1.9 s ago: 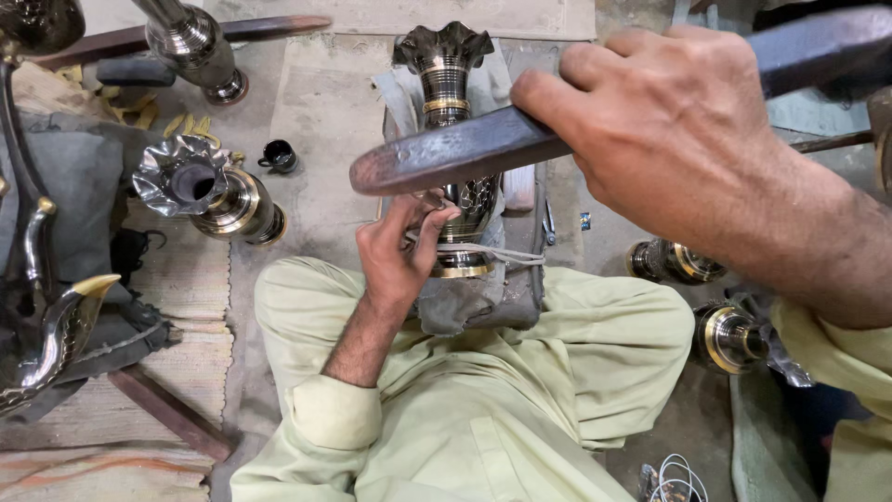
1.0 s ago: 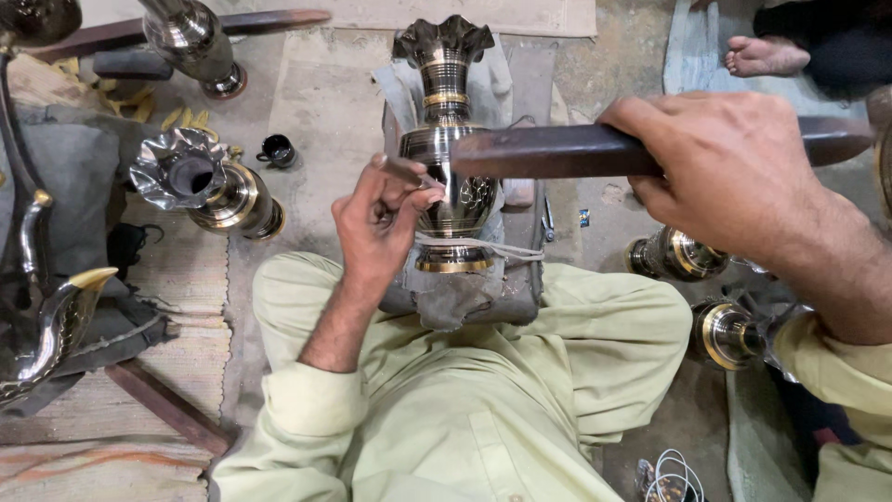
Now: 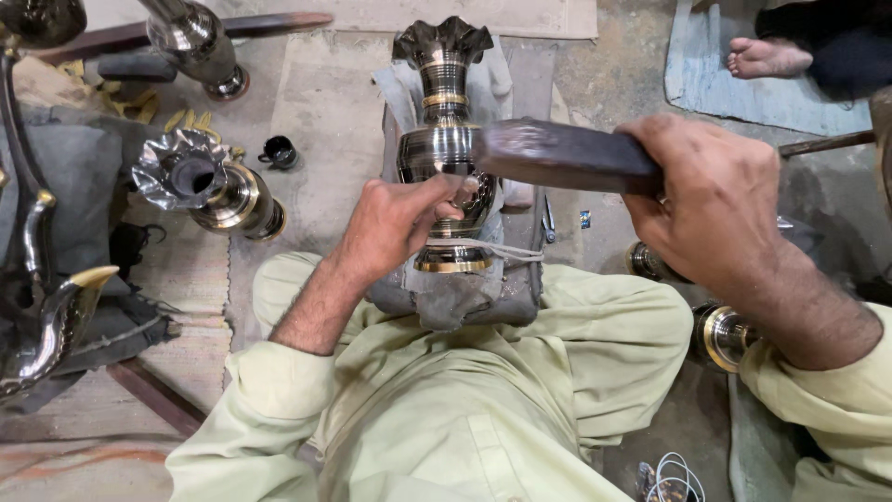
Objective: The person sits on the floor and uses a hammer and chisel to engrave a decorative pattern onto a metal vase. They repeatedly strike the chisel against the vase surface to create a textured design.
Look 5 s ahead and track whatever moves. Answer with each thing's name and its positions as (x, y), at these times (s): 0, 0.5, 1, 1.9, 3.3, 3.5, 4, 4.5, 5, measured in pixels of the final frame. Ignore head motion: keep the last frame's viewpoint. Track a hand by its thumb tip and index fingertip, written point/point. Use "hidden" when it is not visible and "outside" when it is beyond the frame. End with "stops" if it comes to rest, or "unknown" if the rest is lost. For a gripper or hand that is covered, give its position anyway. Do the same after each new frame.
dark wooden striking stick: (634, 165) (598, 124) (607, 146) (651, 208) (626, 154) (646, 151) (661, 171) (664, 205) (654, 203)
small engraving chisel: (464, 191) (426, 201) (377, 179) (496, 200) (452, 206) (468, 199) (488, 199) (450, 149) (497, 199)
left hand: (428, 212)/(459, 179) (430, 205)/(428, 189) (409, 190)/(389, 166) (474, 209)/(496, 189) (458, 208)/(456, 182) (457, 210)/(468, 185) (455, 215)/(484, 189) (466, 185)/(451, 151) (459, 207)/(493, 190)
right hand: (629, 176)/(625, 132) (587, 140)/(556, 94) (592, 169)/(559, 131) (648, 219)/(643, 184) (618, 166)/(596, 127) (637, 161)/(623, 119) (658, 182)/(653, 142) (653, 222)/(650, 186) (654, 210)/(652, 180)

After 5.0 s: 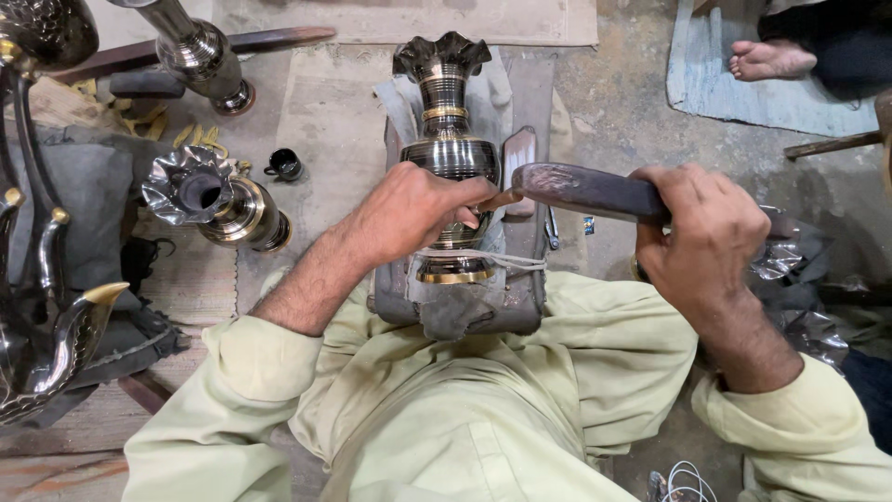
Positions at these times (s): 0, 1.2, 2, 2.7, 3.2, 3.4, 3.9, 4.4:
dark wooden striking stick: (648, 202) (600, 114) (630, 126) (661, 181) (596, 188) (597, 158) (651, 95) (683, 97)
small engraving chisel: (491, 202) (412, 191) (442, 203) (410, 173) (410, 141) (415, 143) (470, 153) (451, 146)
left hand: (454, 211)/(486, 194) (439, 202)/(420, 187) (445, 209)/(444, 182) (436, 193)/(421, 169) (443, 170)/(424, 144) (445, 170)/(424, 145) (467, 180)/(465, 147) (459, 173)/(443, 144)
right hand: (649, 210)/(645, 180) (609, 115)/(592, 82) (618, 149)/(589, 103) (637, 201)/(634, 153) (576, 224)/(575, 193) (569, 186)/(582, 141) (638, 115)/(632, 69) (654, 115)/(634, 72)

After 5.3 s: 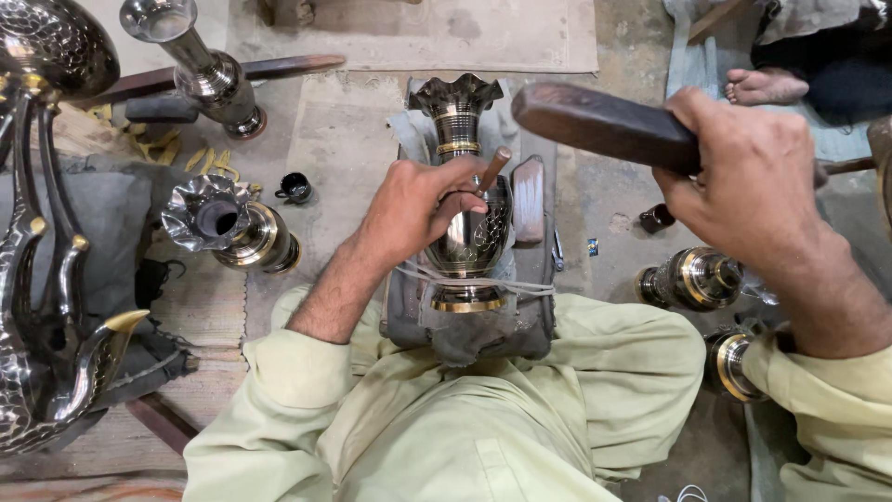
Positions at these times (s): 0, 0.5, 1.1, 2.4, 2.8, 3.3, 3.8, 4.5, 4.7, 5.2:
dark wooden striking stick: (672, 142) (671, 159) (658, 169) (537, 79) (531, 69) (566, 85) (605, 75) (586, 82) (601, 87) (672, 114)
small engraving chisel: (489, 176) (490, 179) (491, 187) (411, 188) (403, 186) (427, 180) (428, 187) (427, 184) (440, 183) (483, 165)
left hand: (481, 200)/(486, 168) (475, 200)/(489, 171) (469, 212)/(486, 185) (442, 193)/(423, 176) (435, 203)/(413, 195) (449, 203)/(434, 183) (451, 206)/(431, 198) (451, 199)/(433, 186) (459, 200)/(442, 189) (485, 198)/(470, 167)
right hand: (651, 161)/(658, 127) (659, 171)/(657, 135) (648, 189)/(651, 151) (510, 94)/(471, 61) (493, 98)/(462, 72) (563, 115)/(521, 71) (592, 86)/(559, 71) (588, 102)/(569, 56) (585, 101)/(571, 68) (652, 128)/(635, 95)

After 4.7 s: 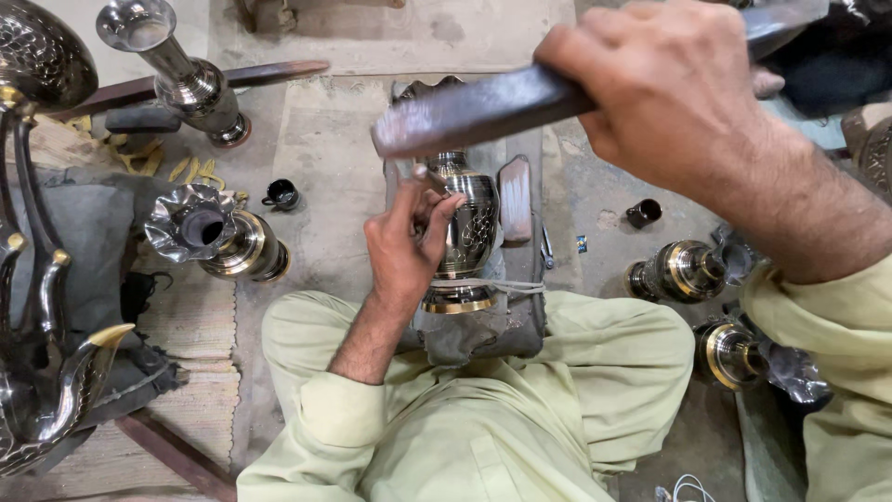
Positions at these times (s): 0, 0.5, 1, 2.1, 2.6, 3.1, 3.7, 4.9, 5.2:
dark wooden striking stick: (592, 81) (662, 107) (660, 162) (646, 205) (640, 136) (648, 162) (646, 171) (523, 71) (553, 86)
small engraving chisel: (433, 183) (476, 163) (506, 181) (459, 165) (477, 178) (494, 183) (432, 170) (398, 196) (388, 204)
left hand: (453, 199)/(435, 188) (479, 196)/(463, 165) (490, 211)/(495, 183) (462, 203)/(458, 161) (471, 210)/(467, 180) (483, 215)/(487, 187) (446, 199)/(442, 170) (431, 205)/(410, 195) (422, 209)/(405, 200)
right hand: (576, 96)/(562, 62) (644, 121)/(626, 89) (633, 184)/(656, 153) (635, 222)/(635, 185) (632, 148)/(629, 114) (650, 182)/(652, 146) (637, 191)/(635, 155) (496, 82)/(476, 64) (495, 109)/(477, 90)

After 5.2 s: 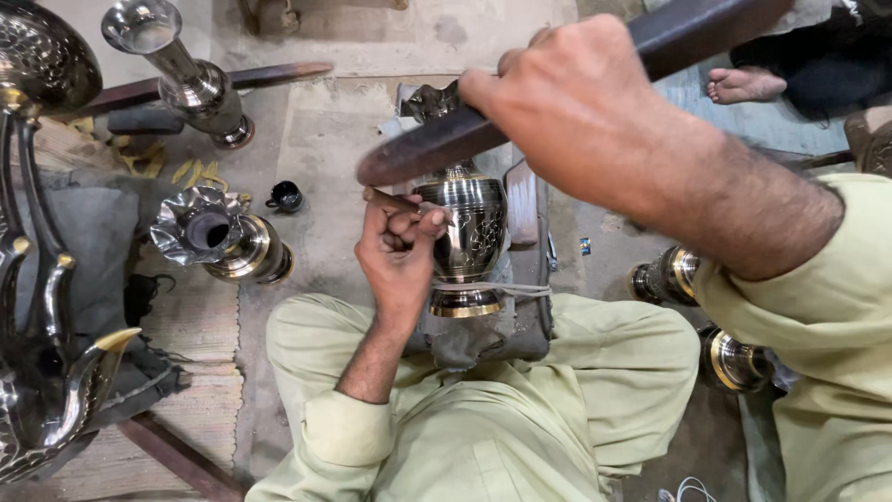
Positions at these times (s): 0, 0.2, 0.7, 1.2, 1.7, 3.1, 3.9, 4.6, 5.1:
dark wooden striking stick: (571, 86) (536, 95) (516, 96) (598, 216) (590, 302) (645, 98) (649, 153) (661, 227) (663, 247)
small engraving chisel: (399, 204) (403, 202) (410, 213) (374, 199) (512, 158) (476, 168) (440, 134) (544, 195) (550, 215)
left hand: (433, 208)/(416, 199) (434, 212)/(419, 196) (442, 220)/(418, 209) (405, 221)/(387, 188) (511, 198)/(507, 159) (494, 185)/(466, 175) (473, 165)/(456, 139) (510, 219)/(537, 186) (517, 232)/(544, 202)
right hand: (511, 109)/(494, 90) (547, 115)/(523, 71) (500, 99)/(451, 76) (599, 223)/(576, 220) (577, 312)/(566, 295) (648, 127)/(647, 87) (626, 191)/(643, 161) (647, 225)/(672, 202) (637, 261)/(661, 242)

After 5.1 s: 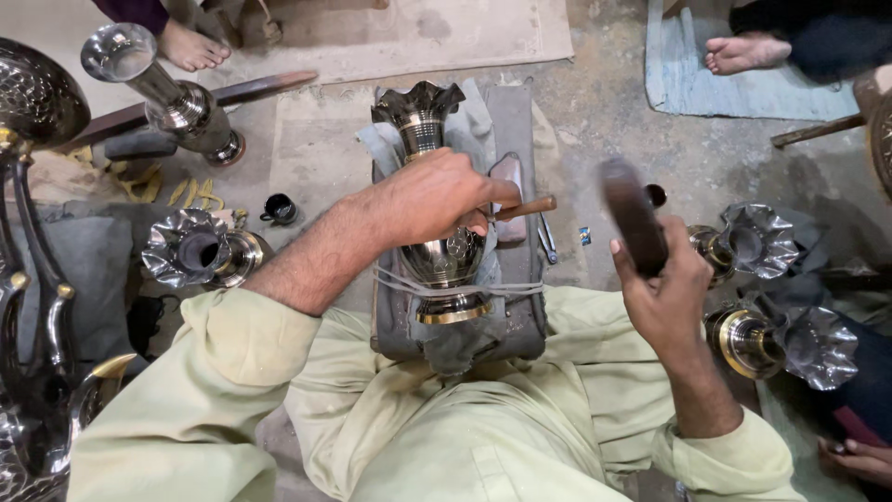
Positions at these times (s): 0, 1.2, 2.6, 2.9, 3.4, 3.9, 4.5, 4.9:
dark wooden striking stick: (641, 230) (618, 111) (643, 125) (610, 101) (535, 100) (504, 119) (518, 110) (614, 150)
small engraving chisel: (519, 211) (447, 173) (467, 174) (432, 178) (413, 212) (417, 222) (409, 217) (439, 164)
left hand: (487, 231)/(511, 198) (452, 199)/(431, 174) (454, 205)/(452, 172) (446, 200)/(423, 182) (440, 210)/(416, 213) (433, 219)/(413, 230) (427, 218)/(404, 207) (448, 204)/(441, 166)
right hand: (617, 247)/(638, 225) (614, 125)/(590, 85) (637, 142)/(630, 102) (604, 116)/(578, 79) (513, 110)/(475, 83) (526, 112)/(497, 89) (493, 119)/(475, 106) (593, 177)/(597, 138)

